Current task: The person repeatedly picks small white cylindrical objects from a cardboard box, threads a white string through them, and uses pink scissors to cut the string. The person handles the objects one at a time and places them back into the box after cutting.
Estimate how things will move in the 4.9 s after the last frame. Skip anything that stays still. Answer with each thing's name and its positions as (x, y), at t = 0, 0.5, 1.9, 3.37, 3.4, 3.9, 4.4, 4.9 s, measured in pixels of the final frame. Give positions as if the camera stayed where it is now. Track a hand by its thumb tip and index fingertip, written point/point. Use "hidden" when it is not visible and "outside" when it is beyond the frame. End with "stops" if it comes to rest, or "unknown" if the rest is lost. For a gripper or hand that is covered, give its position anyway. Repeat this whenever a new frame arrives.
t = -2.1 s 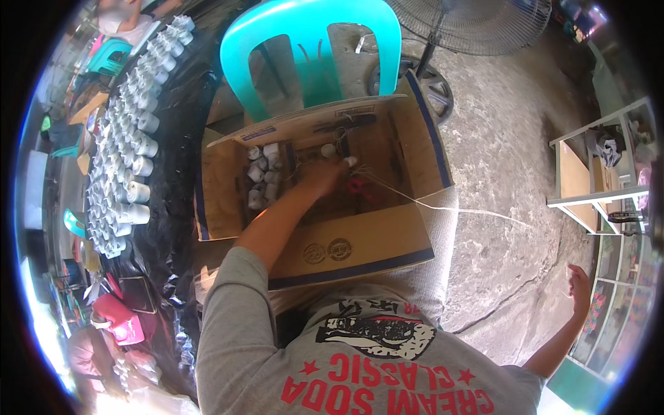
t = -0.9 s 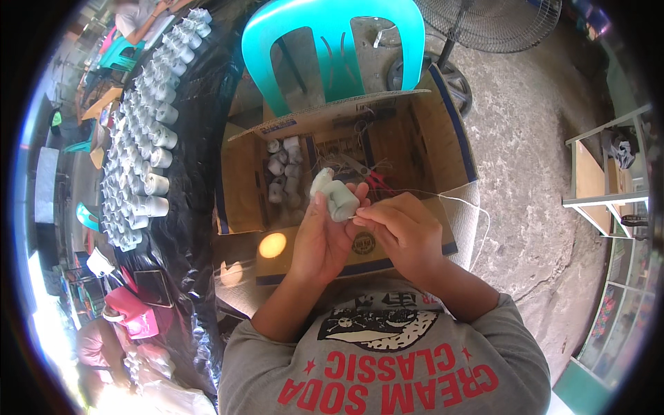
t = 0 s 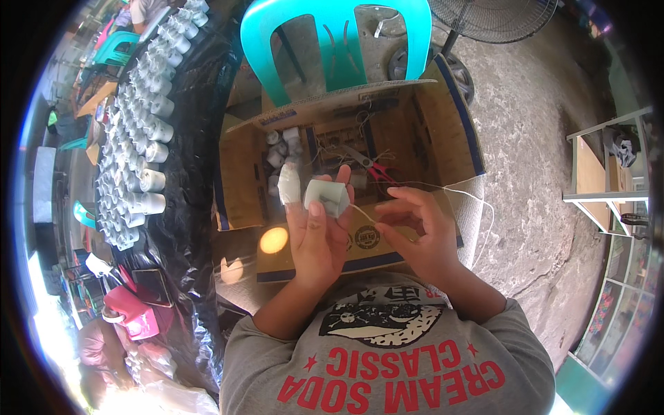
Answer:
white string: (456, 191) (457, 191) (456, 191) (458, 194) (458, 195) (457, 190) (452, 189) (434, 185)
small white cylindrical cup: (327, 197) (341, 197) (392, 225) hidden hidden hidden hidden (378, 162)
small white cylindrical cup: hidden hidden (314, 184) (344, 221) (345, 221) (342, 220) (347, 223) (317, 194)
left hand: (310, 202)/(296, 165) (339, 203)/(310, 164) (405, 240)/(379, 189) (332, 216)/(341, 187) (333, 219)/(341, 190) (347, 229)/(327, 185) (350, 231)/(325, 189) (314, 187)/(311, 176)
right hand: (380, 230)/(389, 191) (385, 225)/(396, 191) (405, 222)/(404, 218) (380, 244)/(381, 235) (379, 246)/(379, 237) (381, 246)/(383, 238) (381, 240)/(380, 229) (393, 214)/(390, 203)

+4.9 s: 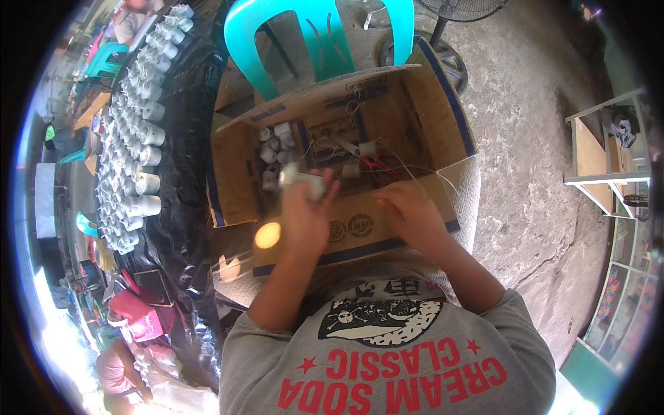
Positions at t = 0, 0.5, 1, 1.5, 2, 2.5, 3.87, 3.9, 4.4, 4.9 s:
white string: (431, 172) (427, 189) (427, 194) (387, 209) (411, 171) (398, 164) (404, 161) stops
small white cylindrical cup: (366, 149) (369, 154) (373, 159) (377, 164) (343, 187) hidden hidden hidden hidden hidden
left hand: (304, 179)/(302, 168) (299, 181)/(291, 167) (324, 190)/(314, 173) (306, 182)/(305, 171) (280, 188)/(302, 173) (288, 189)/(305, 174) (298, 187)/(310, 179) (298, 187)/(309, 179) (301, 187)/(307, 176) (304, 188)/(297, 177)
right hand: (385, 201)/(381, 190) (363, 127)/(356, 121) (378, 111)/(380, 110) (375, 142)/(370, 147) (339, 205)/(334, 200) (329, 216)/(328, 208) (338, 201)/(332, 177) (337, 201)/(332, 176) (338, 199)/(335, 171) (343, 206)/(339, 182)

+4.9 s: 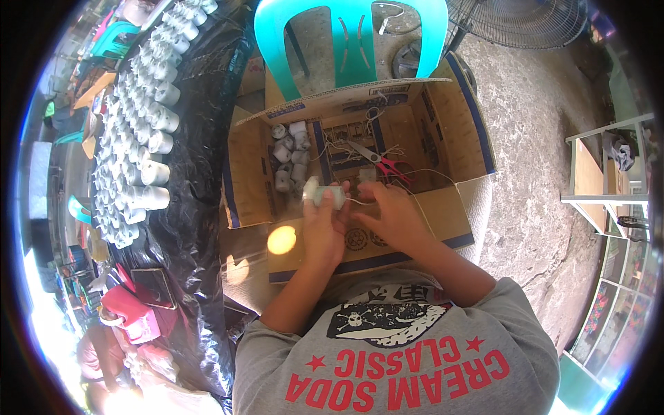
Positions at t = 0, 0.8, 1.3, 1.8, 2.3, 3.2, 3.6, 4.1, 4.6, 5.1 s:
white string: (430, 170) (430, 171) (428, 170) (432, 171) (437, 169) (430, 168) (429, 166) (428, 167) (432, 169) (428, 209)
small white cylindrical cup: (331, 197) (349, 202) (358, 206) (367, 193) (382, 193) hidden hidden hidden hidden (399, 189)
small white cylindrical cup: hidden hidden hidden hidden hidden (342, 188) (344, 192) (346, 194) (330, 190) (327, 202)
left hand: (326, 192)/(316, 179) (360, 203)/(328, 179) (377, 213)/(340, 179) (356, 210)/(339, 169) (319, 187)/(320, 184) (335, 183)/(337, 169) (340, 188)/(339, 173) (348, 191)/(334, 168) (334, 190)/(319, 166) (324, 186)/(321, 173)
right hand: (363, 213)/(362, 188) (370, 213)/(369, 183) (381, 210)/(373, 192) (383, 216)/(377, 214) (397, 208)/(392, 202) (376, 199)/(373, 190) (375, 197)/(376, 195) (374, 200)/(375, 196) (395, 184)/(395, 171) (410, 175)/(404, 167)

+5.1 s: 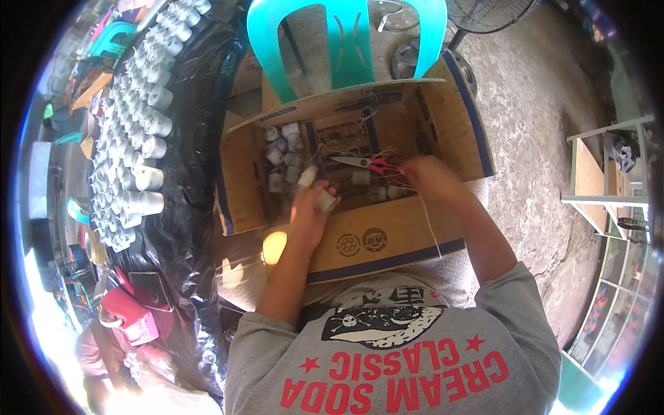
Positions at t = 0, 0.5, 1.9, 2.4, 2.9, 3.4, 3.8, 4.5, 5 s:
white string: (425, 211) (425, 212) hidden hidden (602, 107) (654, 203) (398, 245) (397, 254) (395, 255)
small white cylindrical cup: (378, 194) (378, 194) (493, 243) (410, 132) (387, 194) (369, 188) hidden hidden hidden
small white cylindrical cup: (395, 191) (395, 191) (502, 231) (422, 123) (395, 190) (390, 186) hidden hidden hidden
small white cylindrical cup: (325, 201) (333, 198) (505, 210) (432, 109) (397, 177) (409, 185) hidden hidden hidden
small white cylindrical cup: (361, 177) (361, 177) (361, 177) (353, 178) (345, 178) (336, 178) (333, 171) (328, 169) (326, 168)
left hand: (319, 188)/(316, 174) (324, 187)/(320, 172) (506, 284)/(508, 252) (419, 169)/(411, 142) (361, 179)/(358, 166) (330, 165)/(333, 159) (322, 165)/(325, 163) (314, 163)/(324, 157) (319, 167)/(318, 152)

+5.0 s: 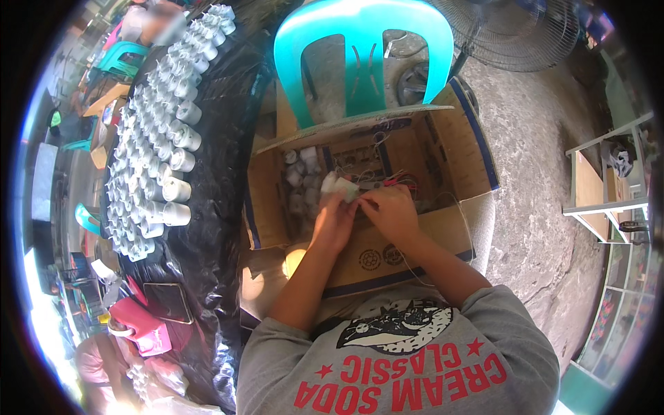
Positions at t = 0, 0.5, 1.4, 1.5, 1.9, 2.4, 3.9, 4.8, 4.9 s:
white string: (411, 270) (412, 262) (413, 257) (415, 256) (416, 256) (414, 261) (376, 248) (366, 242) (366, 242)
small white cylindrical cup: (345, 190) (343, 189) (357, 191) (355, 189) (360, 193) (378, 209) (371, 220) hidden hidden
small white cylindrical cup: hidden hidden hidden hidden hidden hidden (340, 188) (350, 203) (350, 203)
left hand: (340, 188)/(337, 175) (339, 189)/(336, 177) (362, 195)/(342, 174) (359, 193)/(337, 174) (366, 198)/(342, 174) (387, 220)/(364, 179) (323, 186)/(338, 176) (348, 212)/(335, 177) (348, 212)/(335, 177)
right hand: (363, 202)/(364, 197) (370, 202)/(372, 193) (378, 207)/(382, 189) (381, 203)/(383, 194) (379, 202)/(380, 196) (380, 205)/(379, 198) (394, 209)/(387, 198) (372, 216)/(372, 208) (373, 215)/(373, 208)

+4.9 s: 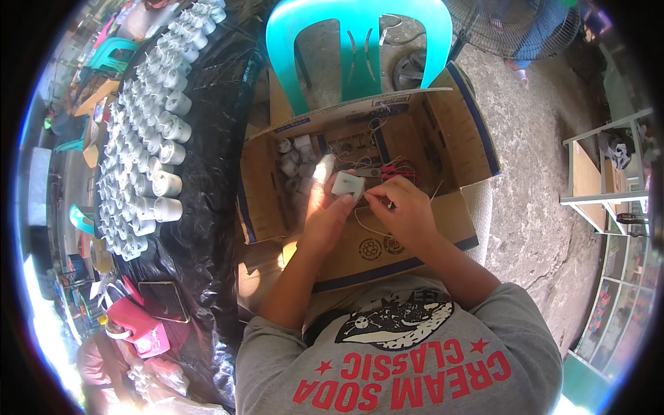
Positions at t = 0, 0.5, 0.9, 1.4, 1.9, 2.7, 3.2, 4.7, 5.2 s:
white string: (365, 227) (369, 194) (410, 191) (433, 185) (406, 201) (371, 194) (357, 191) stops
small white cylindrical cup: (348, 188) (346, 195) (355, 200) (369, 208) (385, 217) (356, 210) hidden hidden hidden
small white cylindrical cup: hidden hidden (354, 180) (354, 180) (354, 180) (345, 184) (341, 186) (343, 190) (346, 191)
left hand: (346, 197)/(331, 161) (354, 195)/(344, 163) (374, 200)/(377, 203) (376, 201)/(373, 213) (403, 222)/(396, 178) (376, 207)/(362, 165) (322, 176)/(340, 164) (332, 182)/(334, 164) (335, 184)/(335, 165)
right hand: (371, 199)/(371, 192) (370, 190)/(373, 185) (448, 186)/(445, 174) (473, 173)/(470, 165) (420, 202)/(418, 194) (369, 214)/(365, 205) (369, 198)/(368, 188) stops

